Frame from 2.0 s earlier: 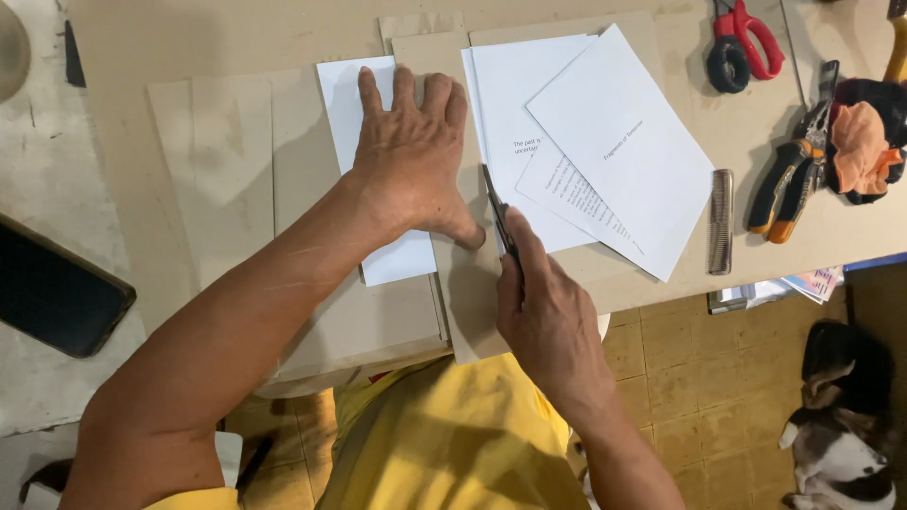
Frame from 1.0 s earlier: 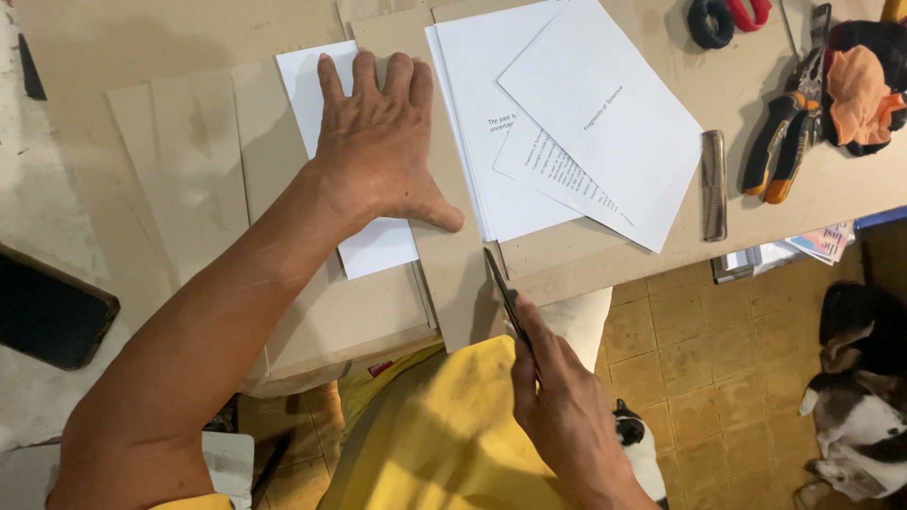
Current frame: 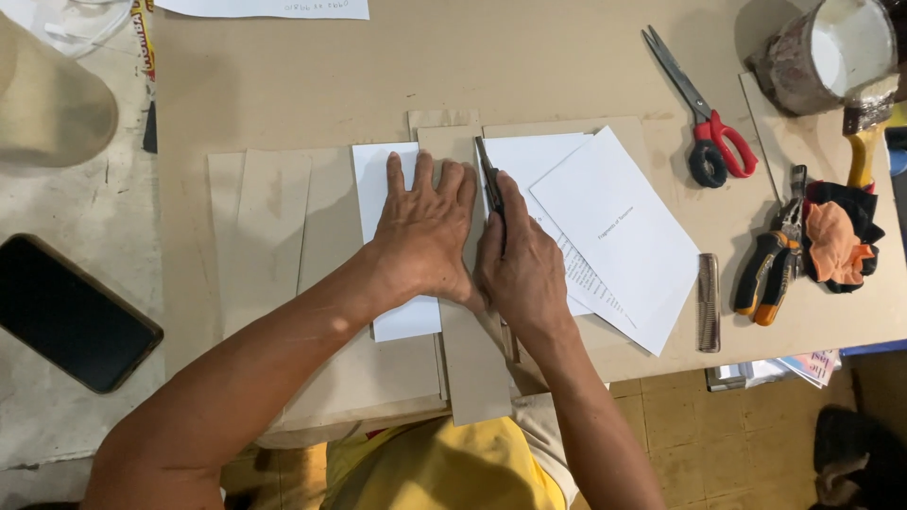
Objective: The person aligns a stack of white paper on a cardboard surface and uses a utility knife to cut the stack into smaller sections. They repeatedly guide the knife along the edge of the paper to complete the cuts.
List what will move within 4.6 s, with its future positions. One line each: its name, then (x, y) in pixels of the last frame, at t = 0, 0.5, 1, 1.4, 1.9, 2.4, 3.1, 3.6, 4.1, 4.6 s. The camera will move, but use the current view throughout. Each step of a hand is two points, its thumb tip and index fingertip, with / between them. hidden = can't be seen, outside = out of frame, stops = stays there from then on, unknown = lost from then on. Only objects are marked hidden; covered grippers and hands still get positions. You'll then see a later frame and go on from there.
utility knife: (492, 187) (488, 182) (492, 207) (499, 244) (510, 314) (517, 373) (533, 255) (493, 187) (486, 183) (500, 252)
left hand: (465, 301)/(466, 176) (466, 300)/(465, 179) (457, 290)/(465, 178) (461, 297)/(468, 179) (482, 308)/(465, 180) (483, 309)/(463, 183) (477, 307)/(466, 180) (463, 296)/(469, 175) (462, 299)/(465, 181) (481, 304)/(466, 182)
right hand: (498, 218)/(501, 174) (494, 213)/(493, 171) (499, 234)/(496, 198) (508, 273)/(503, 233) (510, 349)/(516, 302) (520, 420)/(526, 369) (534, 286)/(542, 239) (498, 218)/(499, 174) (492, 216)/(491, 175) (498, 280)/(502, 237)

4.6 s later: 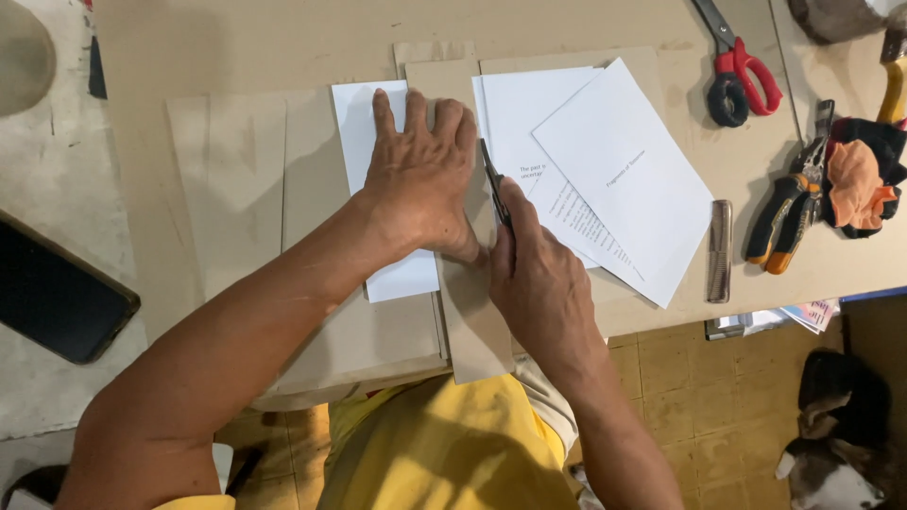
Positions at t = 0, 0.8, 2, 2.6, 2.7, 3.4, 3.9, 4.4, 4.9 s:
utility knife: (500, 203) (523, 329) (497, 125) (490, 130) (494, 152) (512, 266) (527, 338) (551, 210) (502, 121)
left hand: (480, 260)/(461, 126) (481, 263)/(456, 129) (462, 256)/(464, 116) (460, 251)/(460, 125) (451, 240)/(461, 124) (478, 264)/(459, 127) (480, 265)/(458, 129) (492, 271)/(465, 119) (472, 266)/(465, 116)
right hand: (499, 233)/(502, 186) (521, 374)/(528, 323) (497, 165)/(500, 118) (496, 170)/(489, 126) (502, 186)/(494, 144) (512, 303)/(515, 253) (531, 387)/(534, 331) (539, 252)/(553, 202) (501, 164)/(502, 119)

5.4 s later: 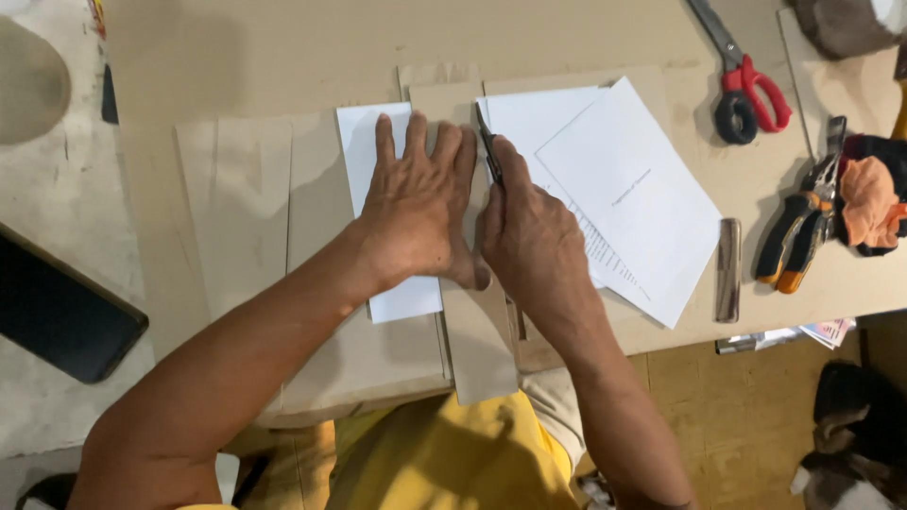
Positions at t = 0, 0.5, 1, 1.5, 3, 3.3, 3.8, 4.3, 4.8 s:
utility knife: (492, 157) (518, 309) (535, 373) (836, 227) (825, 219) stops
stack of printed white pages: (612, 198) (612, 198) (612, 198) (612, 198) (599, 212) (598, 214) (596, 221) (610, 223) (559, 197)
left hand: (474, 284)/(466, 139) (488, 290)/(468, 140) (481, 284)/(459, 152) (487, 288)/(461, 166) (483, 294)/(467, 148) (485, 294)/(467, 149) (487, 287)/(465, 156) (478, 289)/(464, 169) (488, 291)/(464, 156)
right hand: (498, 192)/(495, 148) (518, 350)/(524, 300) (538, 418)/(543, 365) (822, 255)/(870, 226) (630, 257)/(680, 167) (618, 236)/(669, 154) (623, 268)/(691, 168) (659, 224)/(682, 183) (637, 204)/(652, 176)

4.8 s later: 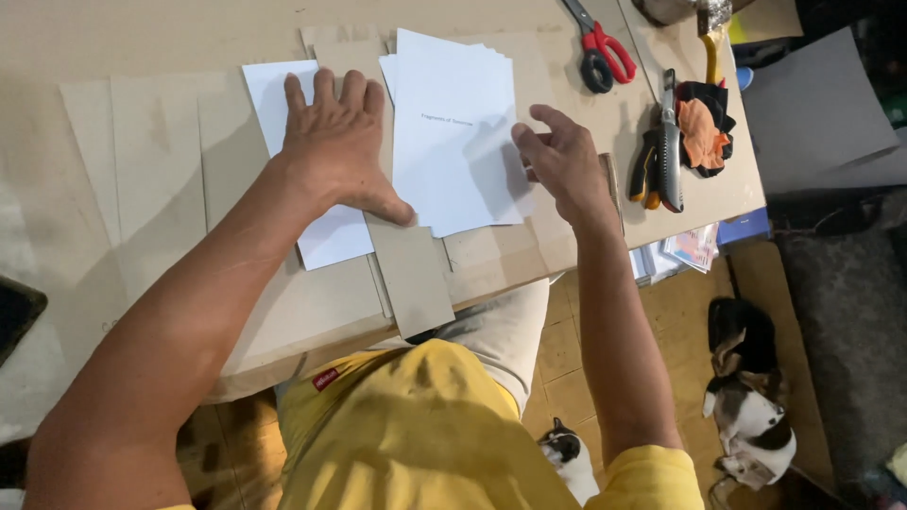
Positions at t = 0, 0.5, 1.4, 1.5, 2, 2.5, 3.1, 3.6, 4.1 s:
stack of printed white pages: (458, 133) (464, 130) (479, 123) (480, 125) (580, 104) (568, 153) (571, 138) (578, 144) (587, 144)
left hand: (408, 225)/(369, 105) (406, 225)/(368, 108) (405, 227)/(368, 114) (405, 227)/(366, 112) (534, 148)/(537, 84) (550, 128)/(547, 81) (551, 136)/(541, 57) (569, 155)/(556, 63) (608, 62)/(596, 61)
right hand: (520, 126)/(531, 111) (485, 117)/(489, 133) (515, 125)/(513, 128) (517, 127)/(513, 123) (601, 141)/(649, 89) (595, 153)/(614, 118) (590, 155)/(590, 137) (590, 156)/(598, 132) (589, 156)/(580, 146)

